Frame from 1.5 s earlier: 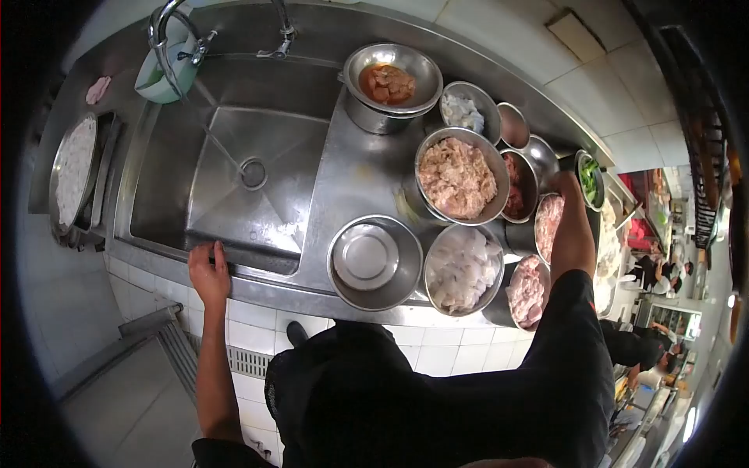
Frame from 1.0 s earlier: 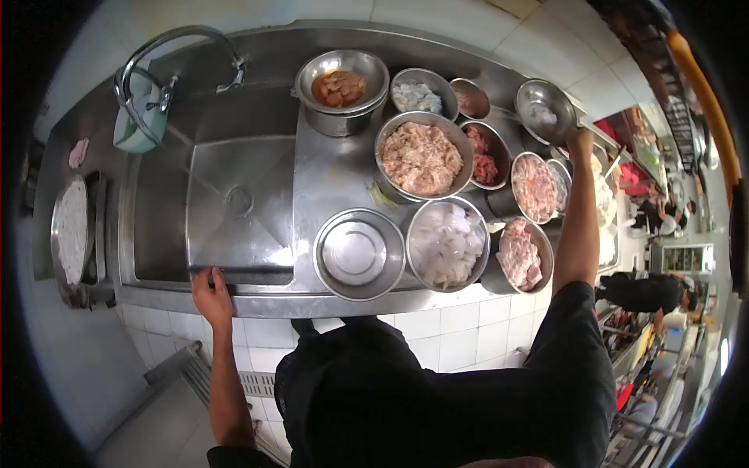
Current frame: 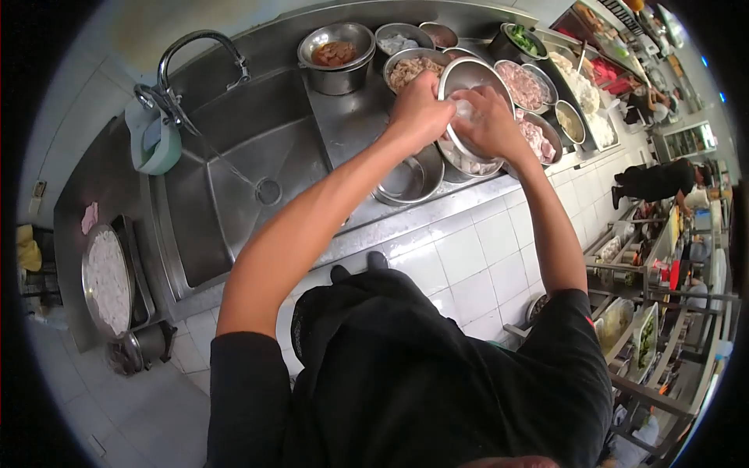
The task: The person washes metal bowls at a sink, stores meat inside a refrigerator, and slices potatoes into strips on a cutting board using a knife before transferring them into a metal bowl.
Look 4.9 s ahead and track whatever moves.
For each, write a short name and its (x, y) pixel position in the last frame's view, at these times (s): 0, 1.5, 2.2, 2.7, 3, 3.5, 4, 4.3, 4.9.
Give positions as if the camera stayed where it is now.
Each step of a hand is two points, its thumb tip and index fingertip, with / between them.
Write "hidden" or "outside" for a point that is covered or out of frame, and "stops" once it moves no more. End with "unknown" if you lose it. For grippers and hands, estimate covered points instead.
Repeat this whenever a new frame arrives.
shallow steel bowl: (475, 103) (414, 66) (222, 159) (236, 168) (238, 138) (230, 155) (217, 172) (220, 154) (212, 152)
left hand: (450, 110)/(440, 100) (382, 84)/(376, 78) (207, 175)/(201, 173) (222, 162)/(223, 155) (227, 142)/(223, 135) (210, 165)/(207, 160) (220, 155)/(223, 144) (212, 155)/(216, 144) (200, 152)/(201, 144)
right hand: (453, 120)/(458, 95) (489, 136)/(479, 125) (214, 134)/(223, 126) (238, 156)/(237, 151) (223, 142)/(225, 138) (209, 174)/(210, 162) (198, 130)/(199, 130) (190, 131)/(190, 125) (250, 167)/(260, 165)

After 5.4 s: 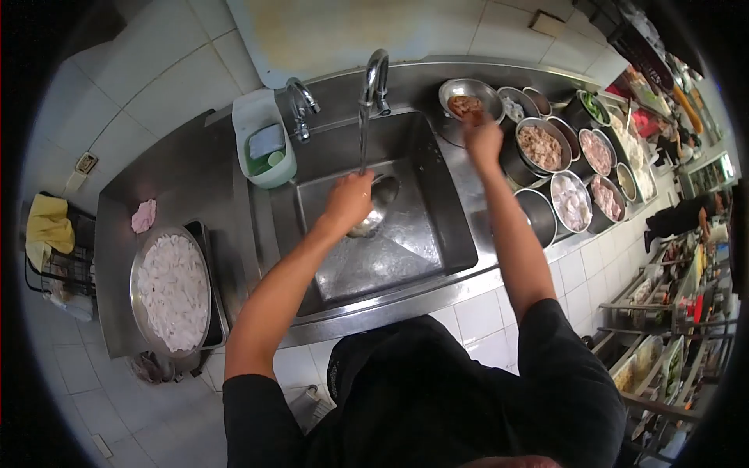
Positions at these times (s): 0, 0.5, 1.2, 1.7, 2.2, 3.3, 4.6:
shallow steel bowl: (372, 205) (476, 186) (489, 187) (489, 187) (489, 187) (489, 187) hidden
steel bowl of marinated meat: (470, 102) (469, 103) (462, 122) (460, 162) (437, 206) (357, 315) (306, 424)
left hand: (364, 193)/(366, 181) (461, 194)/(453, 186) (485, 150)/(447, 120) (508, 190)/(455, 159) (453, 208)/(450, 197) outside unknown
right hand: (467, 114)/(472, 115) (491, 113)/(494, 117) (503, 131)/(508, 117) (503, 180)/(504, 156) (459, 222)/(469, 210) (393, 302)/(394, 288) (299, 398)/(287, 395)

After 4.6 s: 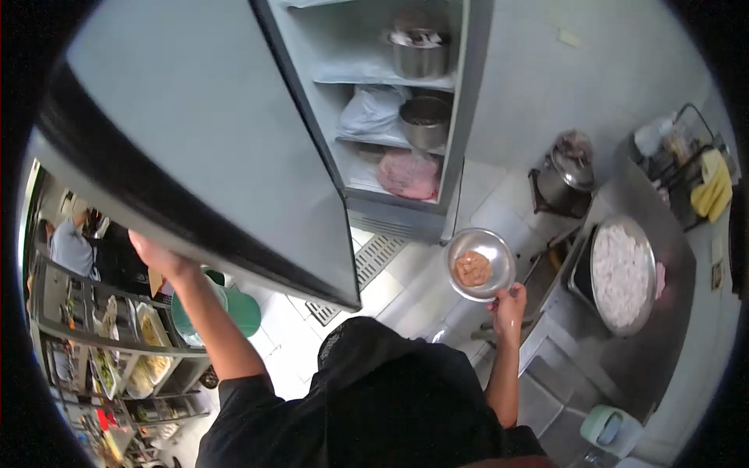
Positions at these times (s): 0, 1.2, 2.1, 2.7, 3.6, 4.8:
steel bowl of marinated meat: (480, 264) (393, 140) (424, 113) stops
refrigerator door: (199, 140) (200, 162) (187, 104) (193, 106) (151, 86) (160, 89)
left hand: (144, 208)/(146, 193) (134, 210)/(141, 209) (147, 206)/(153, 207) (146, 208)/(152, 208) (100, 241)/(99, 231) (111, 243)/(113, 239)
right hand: (499, 289)/(509, 283) (407, 159)/(418, 158) (434, 156)/(432, 158) (425, 251)/(425, 251) (476, 247)/(476, 246) outside

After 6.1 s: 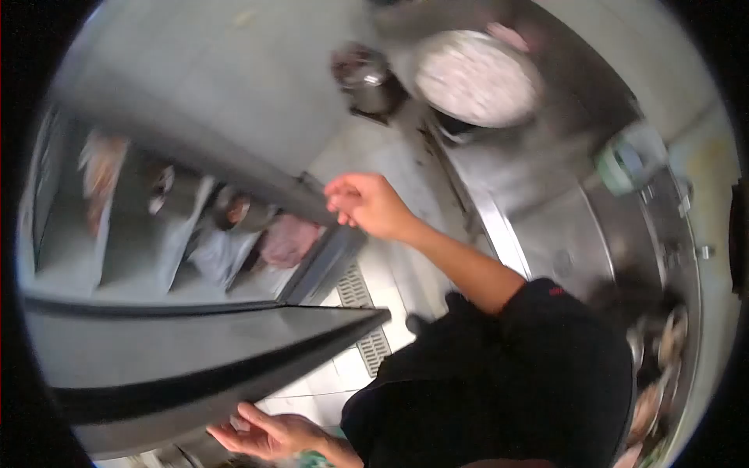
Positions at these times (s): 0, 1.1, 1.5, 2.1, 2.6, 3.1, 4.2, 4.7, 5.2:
shallow steel bowl: hidden (611, 368) (606, 368) (595, 257) (610, 272) (577, 220) (607, 330) (622, 364) (622, 364)
empty steel pot: hidden (608, 395) (608, 395) (608, 395) (608, 395) (608, 395) (608, 395) (585, 438) (612, 290)
left hand: (239, 413)/(209, 423) (631, 263)/(631, 264) (615, 281)/(620, 269) (587, 246)/(587, 240) (620, 257)/(625, 258) (567, 202)/(574, 201) (600, 335)/(600, 327) (582, 394)/(583, 388) (583, 258)/(581, 252)
right hand: (335, 201)/(328, 196) (633, 343)/(632, 343) (623, 344)/(627, 337) (637, 237)/(636, 233) (663, 254)/(671, 252) (671, 263)/(668, 268) (486, 453)/(488, 451) (516, 444)/(518, 442) (647, 304)/(655, 305)

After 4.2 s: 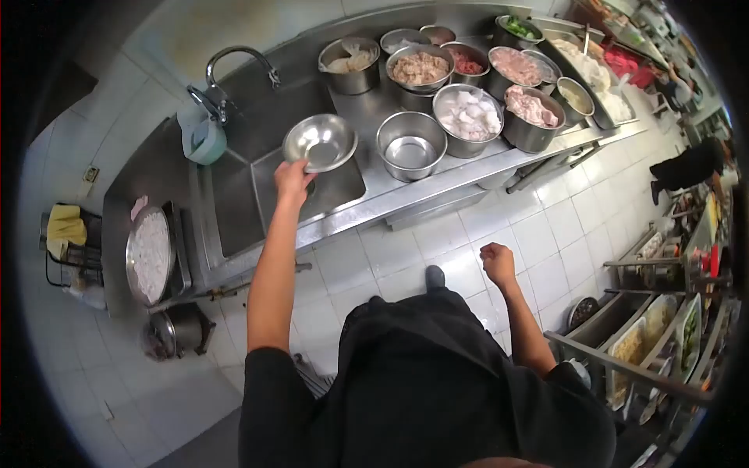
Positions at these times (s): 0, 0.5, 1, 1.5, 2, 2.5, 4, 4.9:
shallow steel bowl: (320, 143) (365, 110) (365, 110) (365, 110) (365, 110) (365, 110) (365, 110) hidden
empty steel pot: (411, 145) (407, 144) (247, 166) (268, 156) (251, 159) (274, 170) hidden hidden
left hand: (306, 157)/(303, 157) (380, 157)/(372, 158) (240, 188)/(234, 192) (259, 168)/(255, 166) (242, 170)/(238, 168) (265, 148)/(261, 153) (181, 262)/(189, 264) (145, 353)/(147, 365)
right hand: (484, 252)/(483, 250) (449, 224)/(447, 222) (273, 112)/(285, 97) (269, 147)/(268, 143) (263, 147)/(261, 145) (286, 153)/(288, 156) (212, 222)/(210, 218) (84, 235)/(82, 233)

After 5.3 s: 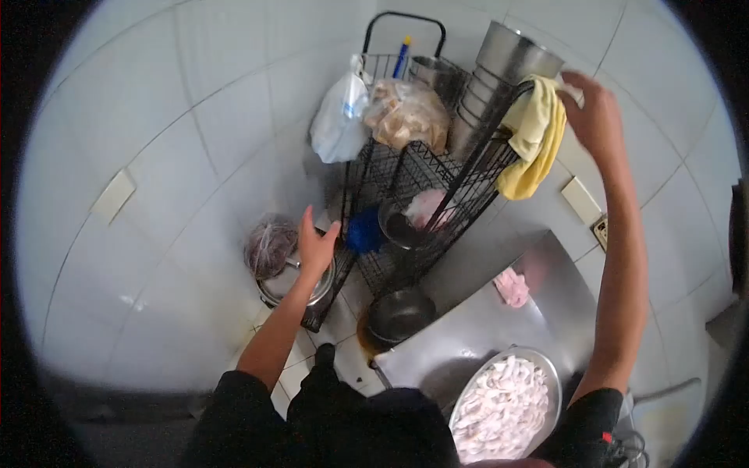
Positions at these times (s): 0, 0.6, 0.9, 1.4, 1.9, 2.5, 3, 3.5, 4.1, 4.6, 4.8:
tall steel pot: (518, 58) (475, 25) (443, 47) (441, 56) (441, 56) (441, 56) (441, 56) (441, 56) (441, 56) hidden hidden
deep steel pot: (496, 85) (496, 85) (496, 85) (497, 84) (496, 78) (503, 41) (554, 319) (474, 393) (592, 446) (575, 372) (576, 378)
clear plastic bag of food: (407, 115) (407, 115) (407, 115) (407, 115) (407, 115) (407, 115) (415, 127) (413, 125) (370, 80) (309, 284) (356, 372)
left hand: (335, 224)/(310, 207) (323, 188)/(312, 174) (315, 179)/(305, 166) (450, 107)/(431, 71) (504, 96)/(466, 68) (494, 98)/(463, 70) (419, 109)/(414, 97) (417, 91)/(413, 85) (366, 21)/(374, 9) (285, 163)/(283, 122) (320, 291)/(300, 239)
right hand: (564, 92)/(566, 74) (470, 19)/(476, 9) (435, 39)/(440, 27) (484, 75)/(493, 74) (491, 79)/(498, 82) outside (614, 314)/(613, 292) (505, 403)/(508, 405) (613, 448)/(613, 452) (574, 376)/(579, 372) (573, 372)/(580, 365)

